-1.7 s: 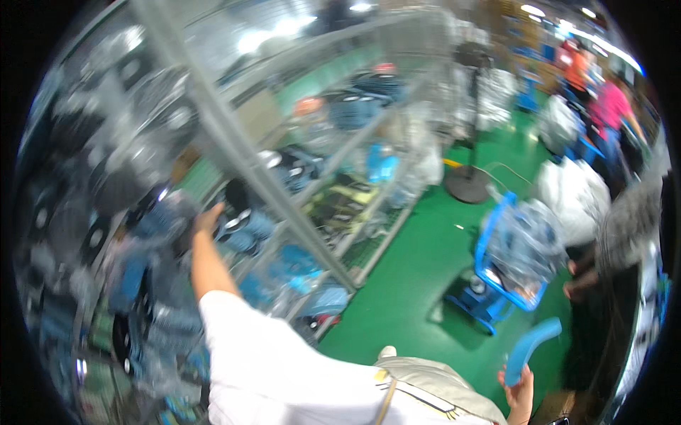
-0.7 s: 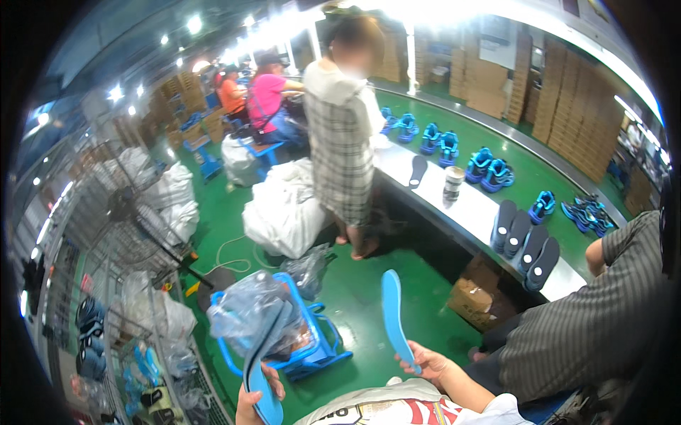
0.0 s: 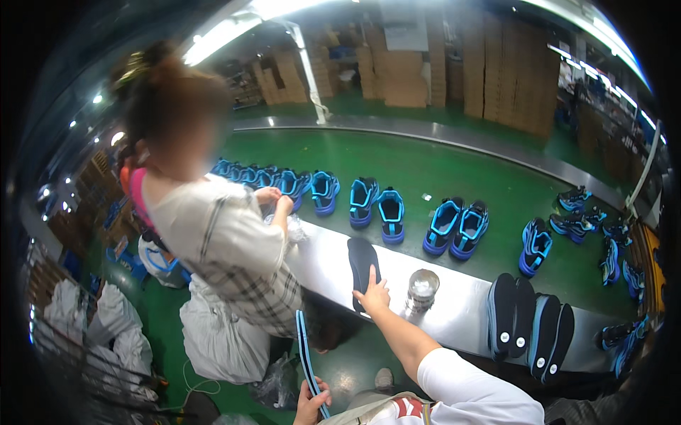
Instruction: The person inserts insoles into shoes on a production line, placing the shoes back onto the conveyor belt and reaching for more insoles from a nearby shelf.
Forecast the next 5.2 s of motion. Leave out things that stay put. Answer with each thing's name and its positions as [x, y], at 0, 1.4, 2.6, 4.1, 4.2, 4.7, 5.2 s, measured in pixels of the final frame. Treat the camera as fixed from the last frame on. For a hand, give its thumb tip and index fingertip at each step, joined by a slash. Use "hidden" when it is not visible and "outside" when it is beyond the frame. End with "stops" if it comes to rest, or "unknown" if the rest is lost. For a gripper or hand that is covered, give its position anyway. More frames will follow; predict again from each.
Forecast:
black and blue sneaker: [534, 246] [534, 246] [453, 230] [454, 231] [454, 229] [455, 215] [457, 209]
small bunch of insoles: [309, 361] [503, 310] hidden hidden hidden hidden hidden
black and blue insole: hidden hidden [473, 216] [463, 241] [461, 239] [463, 227] [453, 212]
left hand: [324, 394]/[318, 381] [495, 335]/[482, 337] [457, 203]/[455, 206] [460, 213]/[456, 206] [460, 213]/[453, 205] [457, 210]/[456, 202] [441, 196]/[446, 189]
right hand: [353, 293]/[376, 266] [523, 328]/[532, 324] [488, 231]/[490, 233] [463, 253]/[464, 256] [464, 253]/[466, 257] [469, 259]/[474, 254] [530, 299]/[538, 288]

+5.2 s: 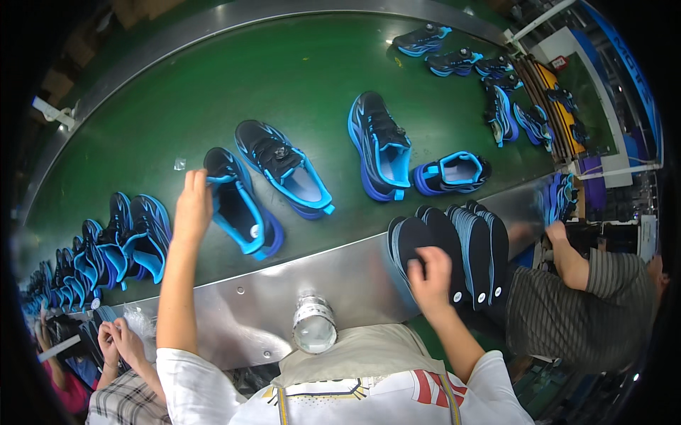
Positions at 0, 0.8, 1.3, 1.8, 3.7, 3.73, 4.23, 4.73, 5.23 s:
black and blue sneaker: [240, 204] [216, 208] stops
black and blue sneaker: [283, 168] [286, 170] [288, 183] [281, 183] [284, 192] [283, 194] [278, 187] stops
black and blue sneaker: [379, 146] [379, 146] [379, 146] [379, 146] [379, 146] [379, 146] [379, 146] [359, 157] [353, 173]
black and blue insole: [238, 212] [217, 231] [217, 231] [217, 231] [217, 231] [217, 231] hidden hidden hidden
black and blue insole: hidden [488, 232] [310, 207] [296, 192] [306, 208] [301, 204] [300, 200] stops
black and blue insole: hidden hidden hidden hidden hidden hidden [449, 254] [448, 247] [419, 195]
left hand: [207, 187]/[205, 171] [285, 164]/[266, 139] [279, 162]/[280, 165] [275, 168]/[271, 165] [281, 204]/[279, 198] [277, 202]/[275, 196] [321, 172]/[323, 146] [355, 130]/[339, 132] [353, 144]/[341, 161]
right hand: [412, 268]/[420, 253] [485, 250]/[486, 248] [310, 207]/[309, 204] [311, 207]/[312, 197] [352, 253]/[351, 233] [354, 251]/[355, 229] [440, 186]/[440, 169] [448, 285]/[462, 278] [446, 226]/[450, 226]

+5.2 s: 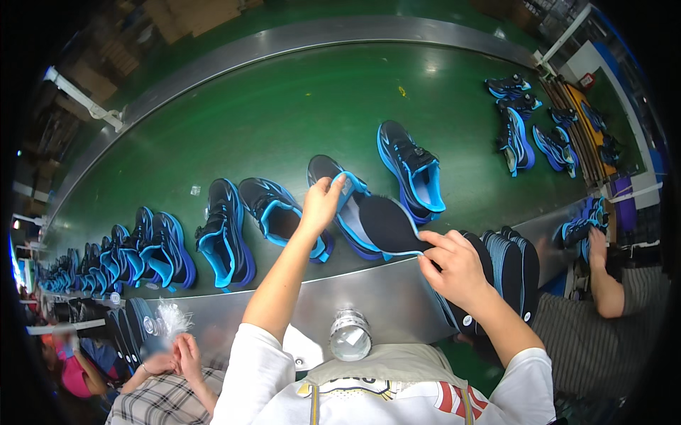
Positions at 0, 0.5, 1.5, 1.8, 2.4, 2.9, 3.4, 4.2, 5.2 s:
black and blue sneaker: [411, 171] [411, 171] [411, 171] [411, 171] [411, 171] [411, 171] [411, 171] [405, 172] [410, 192]
black and blue insole: [392, 226] [357, 209] [362, 215] [365, 213] [368, 227] [362, 221] stops
black and blue insole: hidden hidden hidden hidden hidden [498, 267] [497, 266] [519, 252] [424, 194]
left hand: [344, 177]/[336, 193] [348, 182]/[338, 189] [344, 186]/[334, 186] [351, 193]/[350, 183] [353, 213]/[346, 201] [335, 201]/[330, 190] [335, 202]/[325, 197] [416, 165]/[409, 147] [418, 168]/[406, 178]
right hand: [426, 259]/[431, 259] [363, 226]/[367, 220] [371, 232]/[370, 227] [370, 234]/[373, 233] [396, 269]/[395, 262] [410, 273]/[408, 261] [492, 291]/[505, 284] [523, 252]/[521, 256] [426, 207]/[428, 206]

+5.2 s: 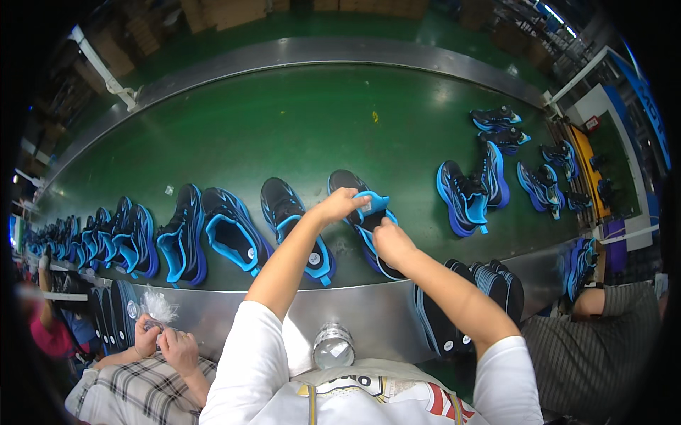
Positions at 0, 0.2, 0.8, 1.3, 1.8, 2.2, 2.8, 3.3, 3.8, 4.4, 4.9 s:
black and blue sneaker: [461, 198] [461, 198] [461, 198] [461, 198] [461, 198] [461, 198] [464, 199] [473, 183] [460, 183] [440, 199] [435, 198]
black and blue sneaker: hidden hidden hidden hidden hidden [506, 193] [506, 193] [506, 193] [485, 186] [462, 194] [456, 194]
black and blue insole: [375, 224] [374, 224] [371, 223] [371, 229] [374, 230] [376, 236] [371, 236] [386, 235] stops
clear glass jar: [333, 346] [333, 346] [333, 346] [333, 346] [333, 346] [333, 346] [333, 346] [333, 346] [345, 331] [346, 329] [348, 325]
left hand: [371, 197]/[360, 205] [371, 200]/[362, 206] [364, 197]/[356, 208] [359, 209]/[358, 199] [362, 219]/[367, 195] [354, 219]/[359, 201] [350, 202]/[345, 198] [377, 283]/[369, 280] [358, 345]/[359, 340] [370, 333]/[357, 329] [375, 322]/[362, 312]
right hand: [378, 237]/[381, 237] [374, 244]/[388, 235] [373, 240]/[375, 240] [375, 247]/[374, 242] [377, 253]/[380, 250] [386, 273]/[391, 272] [467, 228]/[476, 216] [482, 200]/[480, 194] [449, 205]/[457, 198] [433, 237]/[443, 218] [429, 234]/[438, 219]

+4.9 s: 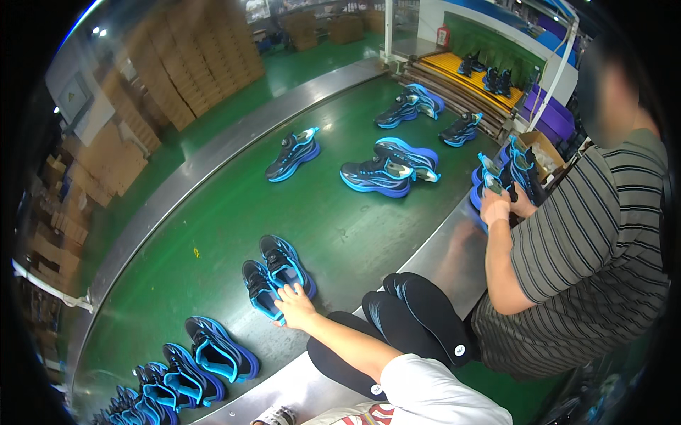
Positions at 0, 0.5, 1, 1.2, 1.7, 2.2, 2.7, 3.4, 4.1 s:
sneaker with shoe last inside: [293, 155] [293, 155] [293, 155] [293, 155] [289, 159] [287, 154] [276, 157] [284, 164] [171, 424]
clear glass jar: [277, 418] [281, 417] [284, 415] [285, 407] hidden hidden hidden [257, 412] hidden
left hand: [275, 414]/[259, 411] [278, 416]/[258, 409] [287, 421]/[261, 412] [292, 421]/[263, 413] [294, 423]/[267, 414] [289, 413]/[266, 404] [291, 412]/[271, 403] [318, 413]/[295, 406] [240, 424]/outside
right hand: [277, 324]/[280, 304] [275, 325]/[279, 305] [320, 225]/[317, 219] [333, 195]/[333, 192] [276, 153]/[302, 139] [273, 163]/[275, 151] [265, 182]/[257, 174] [272, 178]/[274, 164] unknown

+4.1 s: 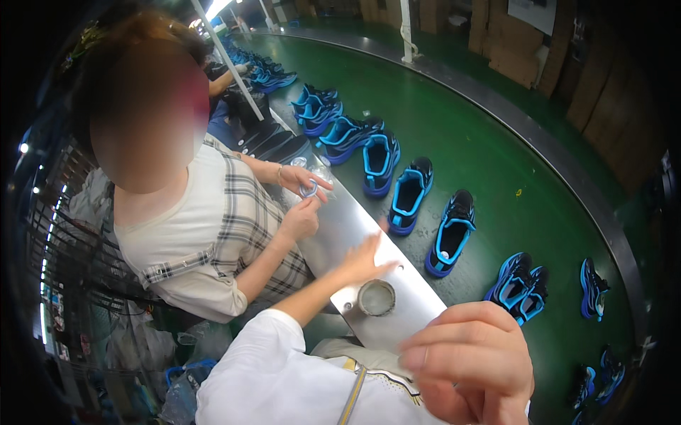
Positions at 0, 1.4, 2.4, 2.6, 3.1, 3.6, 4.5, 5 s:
clear glass jar: [373, 300] [394, 279] [393, 298] stops
double stack of black insoles: hidden hidden hidden hidden [164, 146] [274, 212] [506, 368] [471, 386]
left hand: [394, 261]/[379, 220] [140, 356]/[156, 331] unknown
right hand: [418, 381]/[428, 382] [397, 295]/[397, 264] [336, 312]/[343, 280] [330, 314]/[336, 284] [325, 308]/[332, 283] [300, 265]/[340, 238] [500, 374]/[502, 345] [469, 389]/[491, 381]

